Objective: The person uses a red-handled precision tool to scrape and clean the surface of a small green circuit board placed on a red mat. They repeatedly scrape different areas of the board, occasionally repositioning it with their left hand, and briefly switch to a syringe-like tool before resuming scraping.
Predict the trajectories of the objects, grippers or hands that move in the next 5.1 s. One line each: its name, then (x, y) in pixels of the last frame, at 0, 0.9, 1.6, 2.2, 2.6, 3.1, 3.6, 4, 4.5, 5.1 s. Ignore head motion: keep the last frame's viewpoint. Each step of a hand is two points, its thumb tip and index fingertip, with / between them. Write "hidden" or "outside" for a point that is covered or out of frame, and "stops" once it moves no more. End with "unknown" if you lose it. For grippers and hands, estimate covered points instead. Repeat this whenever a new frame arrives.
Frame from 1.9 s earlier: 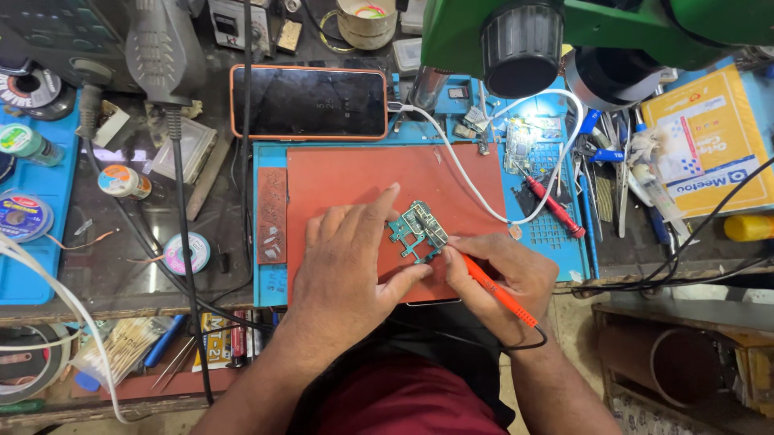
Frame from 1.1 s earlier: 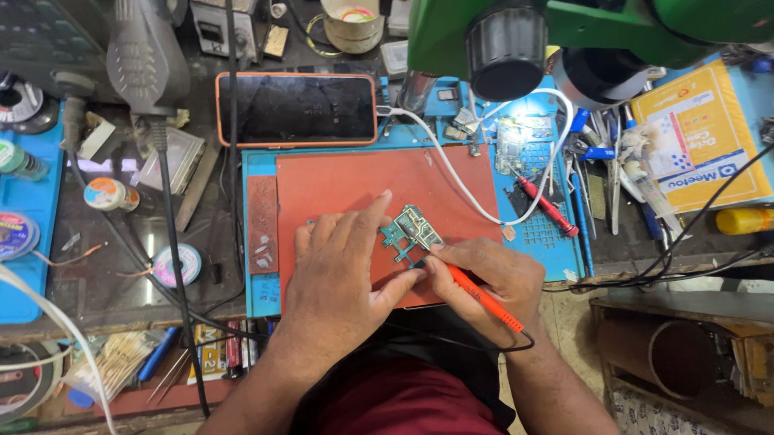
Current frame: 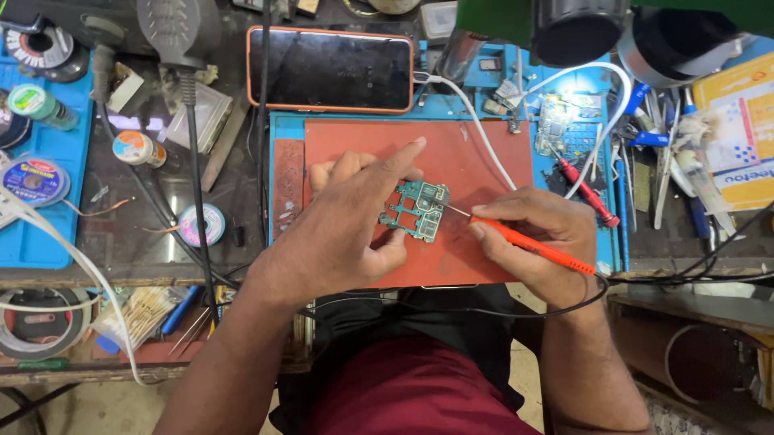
small green circuit board: (415, 209) (421, 210) (432, 196) (442, 191) (440, 189) (441, 189) (440, 190) (439, 191) (436, 186) (435, 184)
red-handled corded precision tool: (518, 239) (524, 229) (551, 230) (506, 254) (502, 249) (504, 241) (497, 254) (491, 255) (495, 241) (492, 237)
left hand: (393, 242)/(416, 143) (394, 240)/(424, 143) (422, 236)/(427, 136) (446, 245)/(426, 128) (400, 218)/(414, 118) (436, 233)/(425, 120) (433, 239)/(420, 126) (430, 243)/(415, 127) (425, 241)/(413, 123) (424, 240)/(414, 122)
right hand: (481, 231)/(481, 212) (484, 223)/(485, 203) (516, 208)/(510, 199) (475, 223)/(483, 213) (470, 218)/(480, 207) (468, 214)/(477, 202) (464, 225)/(473, 211) (458, 224)/(470, 210) (457, 218)/(469, 202) (454, 217)/(461, 198)

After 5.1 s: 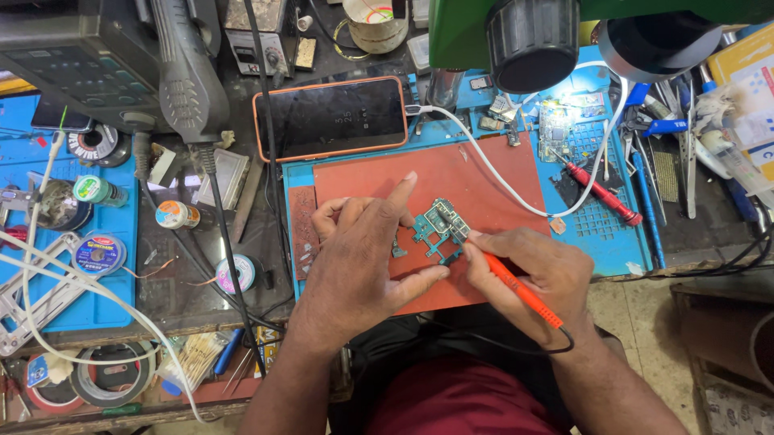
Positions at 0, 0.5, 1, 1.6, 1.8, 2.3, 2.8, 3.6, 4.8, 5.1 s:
small green circuit board: (441, 231) (444, 229) (445, 228) (446, 228) (446, 227) (445, 229) (451, 230) (449, 213) stops
red-handled corded precision tool: (505, 277) (495, 283) (507, 273) (506, 277) (507, 281) (510, 276) (560, 237) (528, 262) (528, 267) (530, 258)
left hand: (439, 284)/(412, 177) (442, 285)/(414, 178) (444, 282)/(415, 177) (445, 281)/(416, 176) (447, 280)/(418, 176) (397, 241)/(403, 172) (446, 264)/(431, 172) (460, 254)/(406, 164) (458, 256)/(408, 170) (458, 256)/(408, 171)
right hand: (465, 259)/(470, 240) (462, 260)/(467, 241) (465, 255)/(473, 237) (469, 253)/(477, 236) (470, 255)/(479, 239) (470, 255)/(476, 242) (547, 211)/(534, 212) (490, 249)/(492, 234) stops

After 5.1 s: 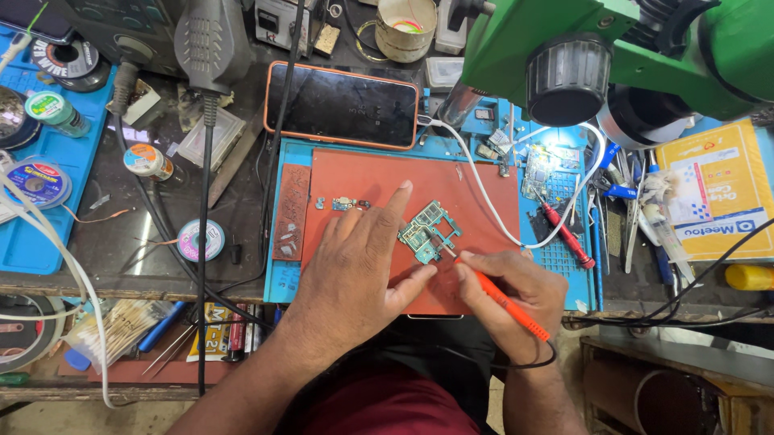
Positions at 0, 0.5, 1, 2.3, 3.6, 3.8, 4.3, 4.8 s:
red-handled corded precision tool: (491, 290) (485, 297) (518, 282) (470, 314) (471, 302) stops
left hand: (429, 276)/(402, 185) (429, 276)/(402, 185) (411, 257)/(448, 173) (407, 270)/(401, 205) (408, 271)/(401, 187) stops
right hand: (458, 277)/(463, 263) (458, 279)/(461, 261) (496, 260)/(491, 256) (442, 289)/(450, 275) (440, 283)/(446, 266) stops

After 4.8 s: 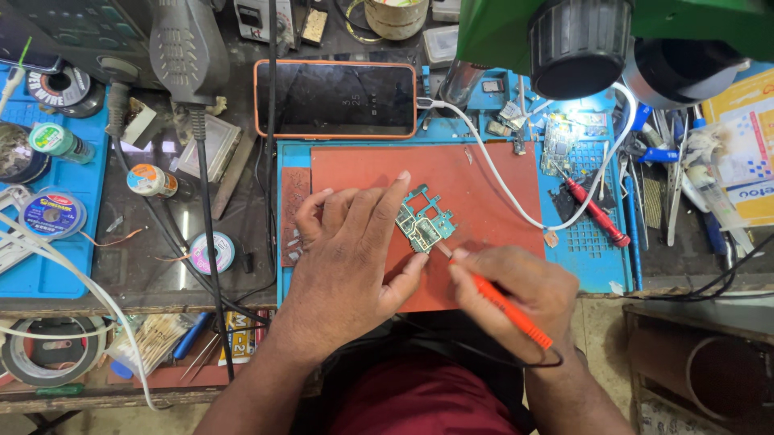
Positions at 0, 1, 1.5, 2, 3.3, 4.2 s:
red-handled corded precision tool: (491, 292) (493, 288) (490, 291) (520, 282) (492, 292) (503, 287)
right hand: (456, 273)/(462, 253) (462, 271)/(464, 252) (462, 270)/(466, 252) (497, 259)/(491, 252) (464, 271)/(468, 254) (474, 267)/(478, 248)

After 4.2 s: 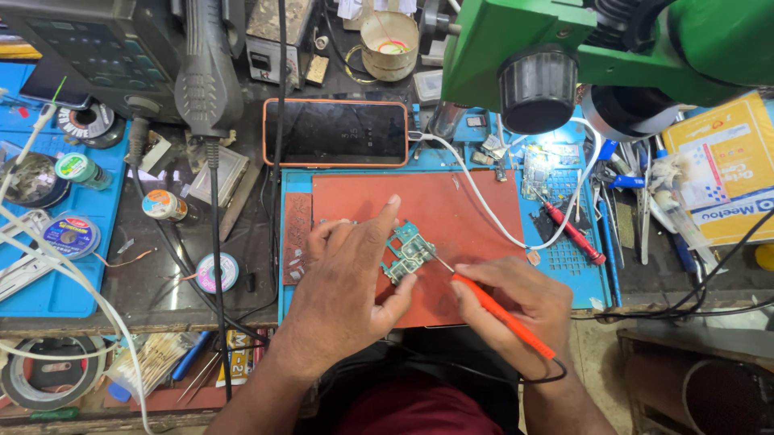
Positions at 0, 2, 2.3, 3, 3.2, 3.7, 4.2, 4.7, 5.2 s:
small green circuit board: (406, 251) hidden (484, 258) (401, 244) stops
red-handled corded precision tool: (490, 304) hidden (477, 288) (477, 294) (476, 296) (471, 303) (473, 297) stops

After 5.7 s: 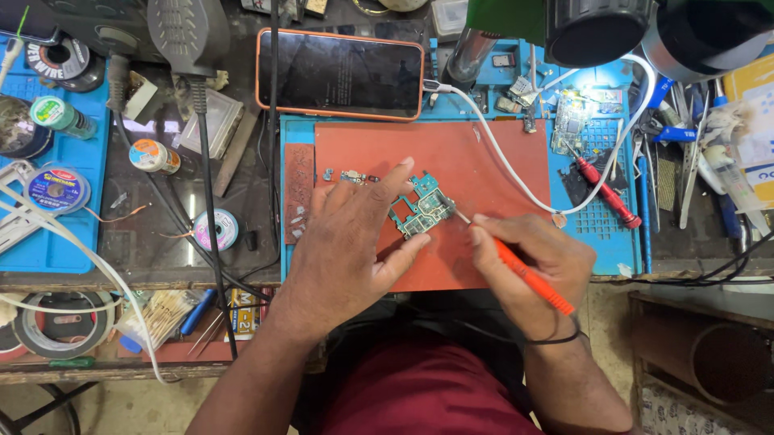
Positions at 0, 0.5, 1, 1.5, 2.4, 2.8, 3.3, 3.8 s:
small green circuit board: (422, 207) (438, 208) (433, 209) (433, 208) (432, 209) (432, 210) stops
red-handled corded precision tool: (510, 259) (536, 256) (519, 270) (514, 270) (510, 266) (511, 266) (585, 243) (572, 251)
left hand: (424, 245)/(407, 159) (455, 248)/(431, 142) (443, 250)/(423, 153) (440, 249)/(422, 152) (440, 250)/(415, 149) (439, 249)/(417, 149) (404, 203)/(409, 148) (411, 237)/(414, 150)
right hand: (480, 236)/(486, 222) (502, 246)/(505, 225) (487, 257)/(492, 236) (480, 256)/(487, 234) (477, 251)/(481, 229) (478, 256)/(484, 234) (602, 226)/(580, 224) (580, 230)/(561, 228)

